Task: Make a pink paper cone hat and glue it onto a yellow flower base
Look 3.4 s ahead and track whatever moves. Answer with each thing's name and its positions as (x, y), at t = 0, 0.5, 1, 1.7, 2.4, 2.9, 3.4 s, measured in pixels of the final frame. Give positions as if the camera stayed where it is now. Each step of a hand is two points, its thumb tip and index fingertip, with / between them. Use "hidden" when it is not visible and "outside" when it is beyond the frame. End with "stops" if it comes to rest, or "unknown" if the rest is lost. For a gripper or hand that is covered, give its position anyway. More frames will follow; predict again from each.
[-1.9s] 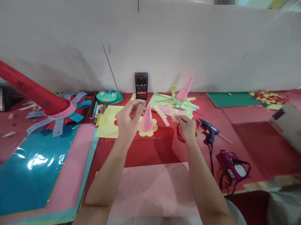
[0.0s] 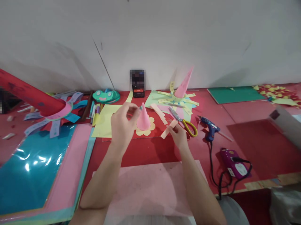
small pink paper cone: (143, 120) (144, 119) (152, 120) (148, 120) (144, 110) (148, 112) (149, 112)
peach paper strip: (168, 129) (162, 134) stops
yellow paper flower base: (145, 127) (145, 127) (153, 128) (151, 125) (147, 122) stops
left hand: (140, 108)/(139, 110) (143, 108)/(144, 104) (150, 112)/(154, 107) (150, 111)/(153, 105) (149, 121)/(139, 102) (152, 124)/(140, 101) (153, 123)/(141, 101)
right hand: (168, 125)/(167, 123) (170, 124)/(174, 117) (164, 125)/(162, 125) (159, 128)/(160, 121) (165, 126)/(166, 120) stops

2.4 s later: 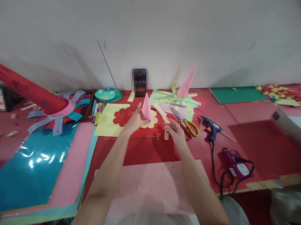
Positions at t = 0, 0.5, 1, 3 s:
right hand: (167, 125)/(168, 120) (167, 125)/(168, 120) (167, 125)/(168, 121) (209, 129)/(214, 129)

